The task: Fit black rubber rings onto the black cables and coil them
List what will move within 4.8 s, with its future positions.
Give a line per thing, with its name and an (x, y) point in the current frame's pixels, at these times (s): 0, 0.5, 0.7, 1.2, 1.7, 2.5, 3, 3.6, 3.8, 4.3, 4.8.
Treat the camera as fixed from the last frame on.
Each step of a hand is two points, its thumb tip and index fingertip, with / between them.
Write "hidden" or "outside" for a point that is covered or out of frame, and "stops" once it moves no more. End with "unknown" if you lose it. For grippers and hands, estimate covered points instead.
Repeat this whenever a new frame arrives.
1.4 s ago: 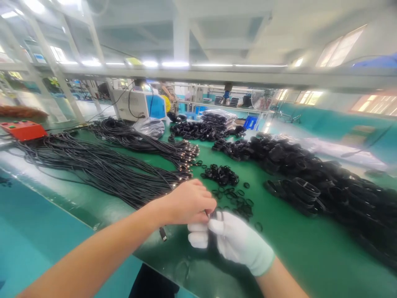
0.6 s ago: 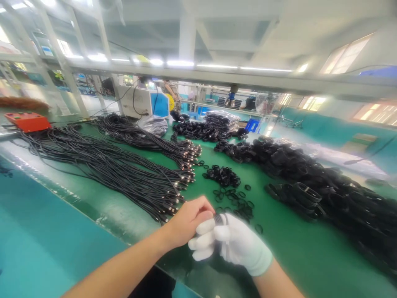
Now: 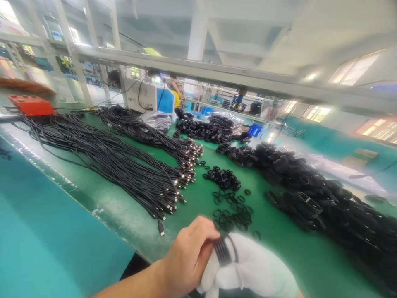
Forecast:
black cable: (224, 251) (227, 253) (228, 249) (230, 237) (222, 223) (214, 225) (213, 227) (253, 206) (243, 205) (242, 216) (233, 211)
black rubber ring: hidden hidden hidden hidden hidden hidden hidden hidden (225, 199) (219, 214) (217, 213)
left hand: (208, 242)/(220, 241) (220, 244)/(238, 242) (221, 234)/(237, 240) (218, 221)/(233, 225) (211, 213)/(226, 218) (210, 216)/(209, 214) (208, 216)/(212, 215) (220, 201)/(220, 201) (224, 198)/(221, 203) (213, 203)/(210, 208) (214, 228)/(222, 203)
right hand: (221, 281)/outside (219, 280)/outside (219, 270)/(203, 280) (259, 215)/(225, 232) (212, 242)/(202, 208) (204, 230)/(201, 233) (201, 235)/(199, 229) (248, 197)/(239, 194) (235, 197)/(234, 193) (241, 229)/(228, 214) (221, 219)/(219, 197)

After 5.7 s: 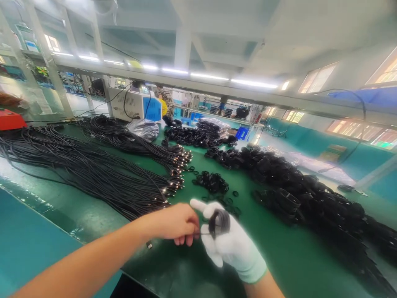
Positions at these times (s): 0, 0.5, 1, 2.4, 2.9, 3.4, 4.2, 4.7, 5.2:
black cable: (219, 224) (213, 220) (203, 220) (197, 219) (205, 219) (217, 209) hidden hidden hidden
left hand: (196, 230)/(195, 237) (202, 216)/(216, 200) (198, 212)/(211, 199) (188, 210)/(200, 209) (195, 217)/(206, 203) (193, 199)/(195, 194) (197, 204)/(196, 203) (183, 215)/(184, 213) (115, 187)/(116, 182)
right hand: (213, 245)/(207, 219) (209, 239)/(196, 213) (209, 207)/(191, 218) (195, 232)/(189, 211) (210, 210)/(191, 223) (220, 205)/(212, 203) (322, 200)/(327, 200) (218, 199)/(219, 191) (199, 216)/(201, 208)

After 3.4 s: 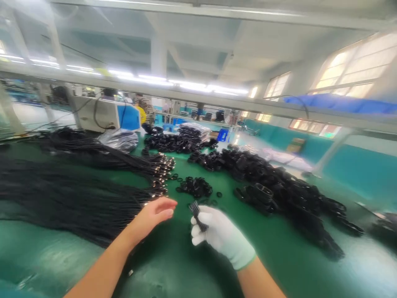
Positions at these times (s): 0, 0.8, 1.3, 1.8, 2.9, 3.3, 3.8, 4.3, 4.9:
black cable: hidden hidden hidden hidden (84, 171) (183, 235) (188, 237) (193, 211) (191, 254)
left hand: (173, 210)/(176, 204) (179, 214)/(179, 212) (164, 229)/(166, 226) (82, 212)/(83, 207) (80, 172)/(91, 170) (177, 225)/(183, 221) (190, 224)/(188, 232) (167, 224)/(169, 225) (186, 228)/(180, 227)
right hand: (200, 212)/(193, 211) (287, 189)/(290, 188) (198, 206)/(201, 197) (181, 226)/(184, 217) (189, 215)/(189, 206) (177, 247)/(162, 270) (178, 245)/(160, 267) (224, 203)/(216, 211) (191, 245)/(167, 252)

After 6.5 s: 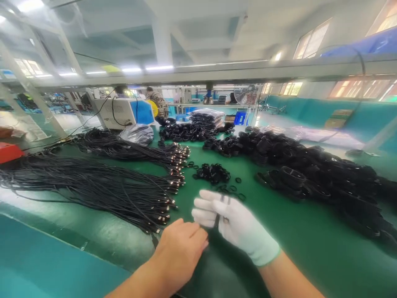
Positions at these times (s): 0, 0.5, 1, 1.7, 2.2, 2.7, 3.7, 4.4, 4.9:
black cable: (218, 216) (210, 233) (212, 226) (215, 218) (199, 240) (201, 248) (197, 251) (204, 250) (201, 237)
left hand: (202, 236)/(199, 243) (193, 208)/(197, 215) (203, 234)/(196, 238) (185, 224)/(187, 232) (198, 228)/(188, 227) (194, 229)/(191, 231) (189, 246)/(195, 242) (201, 246)/(214, 241) (192, 226)/(208, 226)
right hand: (215, 204)/(205, 196) (210, 226)/(197, 223) (204, 216)/(195, 208) (214, 199)/(211, 202) (193, 227)/(185, 227) (195, 239)/(183, 244) (193, 282)/outside (197, 275)/outside (194, 261)/(187, 213)

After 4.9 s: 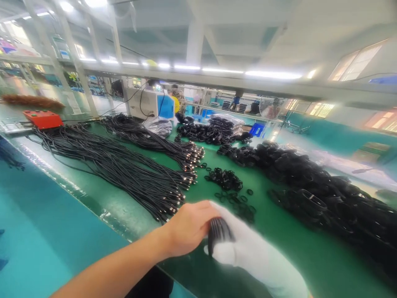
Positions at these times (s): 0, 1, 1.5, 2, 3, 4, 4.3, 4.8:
black cable: (218, 233) (212, 227) (214, 226) (215, 226) (212, 227) (239, 208) (240, 202) (240, 210)
left hand: (210, 222)/(225, 226) (209, 217)/(208, 213) (205, 213)/(207, 215) (208, 215)/(212, 213) (200, 216)/(217, 217) (219, 195)/(219, 194) (228, 201)/(224, 205) (214, 211)/(211, 213)
right hand: (213, 252)/(205, 209) (205, 229)/(197, 224) (204, 228)/(198, 223) (206, 225)/(202, 228) (202, 234)/(199, 231) (235, 199)/(230, 199) (229, 196)/(233, 195) (224, 206)/(215, 201)

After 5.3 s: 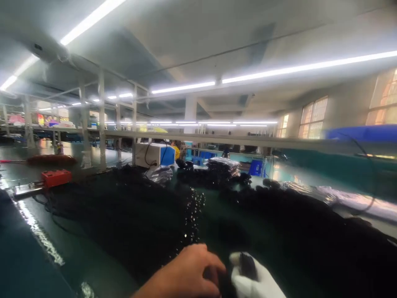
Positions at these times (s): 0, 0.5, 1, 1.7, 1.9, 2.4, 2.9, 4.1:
black cable: (236, 280) (230, 286) (242, 281) (231, 285) (233, 275) (221, 285) (220, 282) (214, 277)
black rubber ring: (233, 295) outside outside hidden hidden hidden hidden hidden
left hand: (220, 289)/(225, 281) outside/(234, 280) (219, 295)/outside (228, 268)/(239, 257) (221, 267)/(232, 249) (215, 262)/(230, 262) (210, 261)/(225, 260) (205, 266)/(217, 267)

